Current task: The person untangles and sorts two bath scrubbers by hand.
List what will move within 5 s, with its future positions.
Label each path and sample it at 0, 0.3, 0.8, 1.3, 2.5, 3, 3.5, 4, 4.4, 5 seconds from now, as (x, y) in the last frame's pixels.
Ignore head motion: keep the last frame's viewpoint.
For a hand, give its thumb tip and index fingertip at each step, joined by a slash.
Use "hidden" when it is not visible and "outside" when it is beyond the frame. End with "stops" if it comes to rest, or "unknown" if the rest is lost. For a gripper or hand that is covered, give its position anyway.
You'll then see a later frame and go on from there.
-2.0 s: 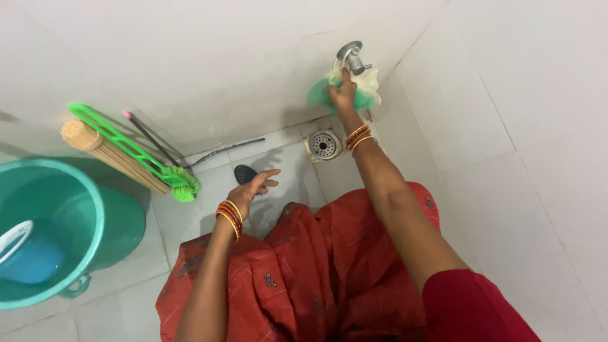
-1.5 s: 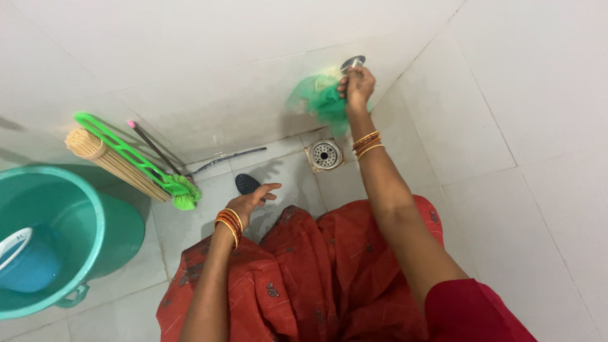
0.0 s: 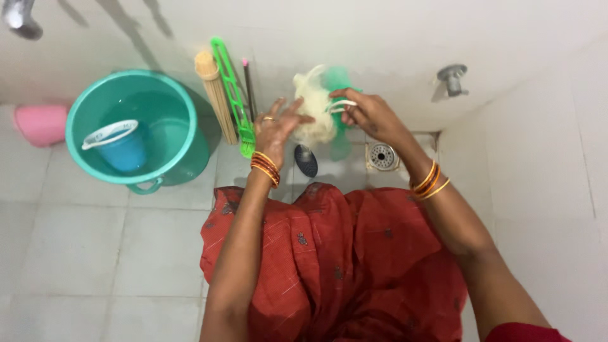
bunch of cream and green mesh bath scrubbers: (321, 109) (315, 143) (273, 128) (251, 115) (198, 118) (191, 116) (190, 110) (206, 105) (213, 103) (232, 96)
left hand: (295, 124)/(310, 120) (296, 128)/(306, 109) (235, 108)/(238, 98) (219, 110)/(218, 106) (196, 121)/(206, 116) (191, 121)/(202, 116) (193, 124)/(204, 117) (178, 119)/(192, 107) (181, 120)/(184, 108) (204, 113)/(213, 101)
right hand: (346, 106)/(329, 96) (322, 107)/(307, 96) (325, 87)/(327, 62) (363, 250)/(362, 256) (281, 98)/(272, 85) (276, 96)/(272, 81) (252, 138)/(243, 123) (285, 79)/(279, 79) (284, 90)/(282, 74) (239, 126)/(252, 114)

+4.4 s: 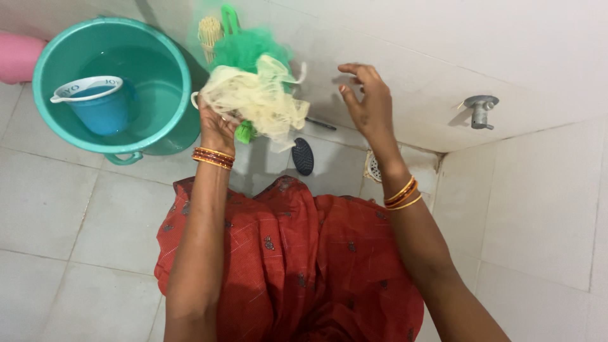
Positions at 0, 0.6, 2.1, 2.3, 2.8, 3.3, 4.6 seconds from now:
bunch of cream and green mesh bath scrubbers: (251, 85) (283, 80) (278, 93) (284, 90) (286, 86) (282, 95) (283, 105)
left hand: (210, 96)/(216, 84) (241, 93)/(252, 83) (238, 97)/(250, 74) (257, 99)/(269, 78) (237, 86)/(251, 69) (275, 103)/(289, 91) (248, 106)/(274, 74)
right hand: (340, 87)/(342, 69) (281, 117)/(297, 106) (304, 90)/(315, 63) (277, 129)/(276, 98) (338, 78)/(338, 76) (283, 111)/(295, 71) (290, 106)/(292, 94)

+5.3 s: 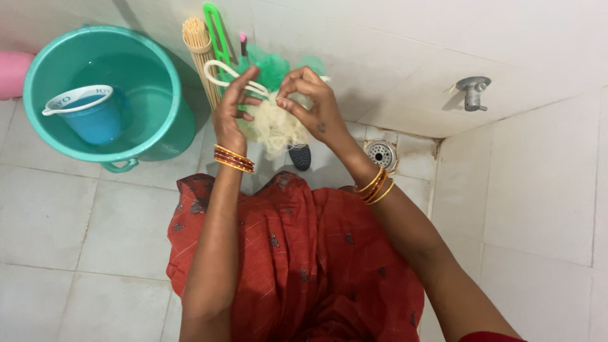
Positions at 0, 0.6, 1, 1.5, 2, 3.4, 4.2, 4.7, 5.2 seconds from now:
bunch of cream and green mesh bath scrubbers: (274, 106) (266, 95) (289, 131) (266, 103) (262, 88) (302, 74) (309, 140) (284, 120) (270, 93)
left hand: (228, 97)/(250, 67) (250, 91)/(257, 72) (273, 107)/(284, 77) (276, 105)/(294, 85) (279, 105)/(293, 89) (291, 120)/(317, 106) (282, 111)/(289, 99) (241, 104)/(261, 83) (215, 103)/(229, 65)
right hand: (278, 104)/(280, 99) (302, 89)/(293, 91) (285, 94)/(289, 83) (276, 110)/(284, 90) (279, 102)/(288, 89) (302, 84)/(303, 77) (288, 90)/(279, 82) (266, 129)/(260, 101) (300, 99)/(300, 104)

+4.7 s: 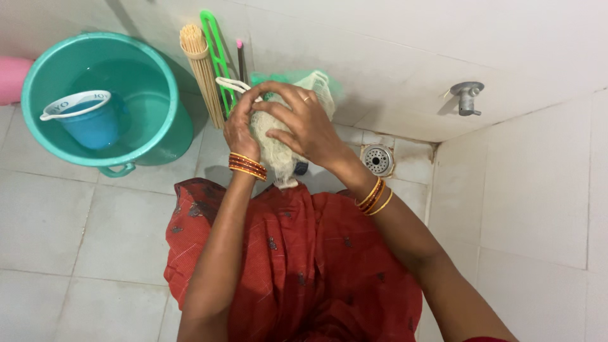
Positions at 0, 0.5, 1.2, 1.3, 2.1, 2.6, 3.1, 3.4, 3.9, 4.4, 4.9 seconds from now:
bunch of cream and green mesh bath scrubbers: (282, 123) (268, 97) (236, 101) (234, 101) (285, 113) (303, 137) (288, 149) (280, 144) (273, 148) (272, 148) (275, 141)
left hand: (239, 109)/(259, 88) (214, 108)/(227, 71) (185, 96)/(208, 77) (184, 96)/(208, 77) (226, 96)/(240, 82) (261, 113)/(295, 88) (280, 111)/(272, 91) (275, 109)/(270, 90) (254, 98)/(253, 90) (253, 96)/(259, 81) (235, 91)/(238, 66)
right hand: (264, 133)/(258, 105) (297, 103)/(298, 108) (286, 109)/(281, 90) (288, 104)/(283, 96) (346, 71)/(338, 70) (311, 84)/(309, 83) (317, 73)/(315, 68) (298, 85)/(299, 81) (274, 117)/(266, 102) (283, 115)/(281, 111) (286, 110)/(277, 97)

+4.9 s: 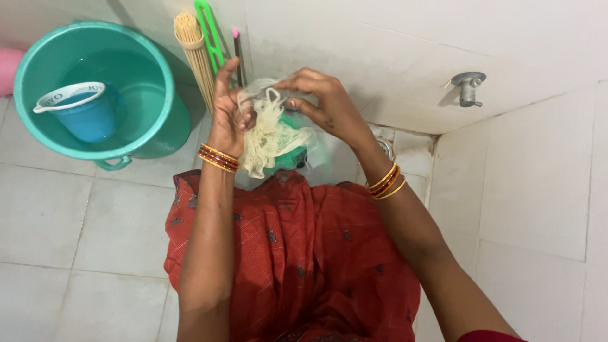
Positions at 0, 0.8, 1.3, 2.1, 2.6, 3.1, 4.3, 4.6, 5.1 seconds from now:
bunch of cream and green mesh bath scrubbers: (274, 136) (255, 139) (258, 146) (249, 123) (272, 139) (278, 148) (270, 126) stops
left hand: (233, 84)/(236, 58) (196, 87)/(186, 55) (196, 109)/(190, 70) (192, 88)/(177, 65) (240, 89)/(238, 65) (265, 92)/(271, 71) (199, 83)/(174, 62) (206, 84)/(192, 64) (209, 90)/(198, 67)
right hand: (286, 103)/(277, 90) (288, 102)/(289, 85) (275, 113)/(289, 74) (333, 64)/(329, 63) (279, 94)/(276, 97) (268, 111)/(270, 108) (296, 82)/(293, 88) (302, 80)/(300, 86) (302, 77)/(302, 79)

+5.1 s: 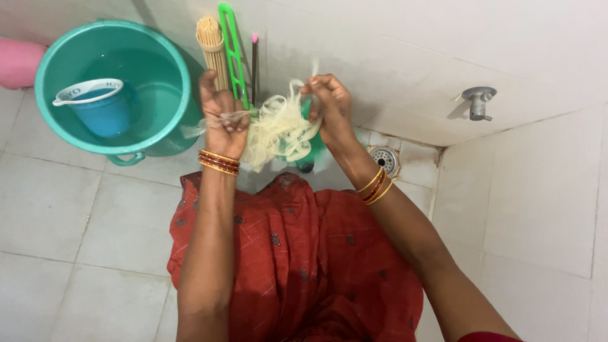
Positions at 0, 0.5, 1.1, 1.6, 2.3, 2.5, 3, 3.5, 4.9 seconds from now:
bunch of cream and green mesh bath scrubbers: (282, 131) (277, 143) (287, 131) (283, 143) (280, 144) (275, 149) (277, 150) (275, 164) (280, 157)
left hand: (222, 90)/(213, 67) (205, 90)/(193, 58) (223, 83)/(233, 62) (249, 87)/(261, 72) (218, 87)/(229, 81) (224, 85)/(234, 78) (219, 90)/(223, 72) (234, 87)/(230, 76) (241, 87)/(233, 60)
right hand: (314, 81)/(313, 84) (284, 108)/(282, 109) (306, 83)/(308, 69) (284, 104)/(280, 91) (273, 125)/(277, 128) (278, 118)/(277, 122) (273, 119)/(273, 119) (265, 139)/(263, 138) (271, 112)/(272, 113)

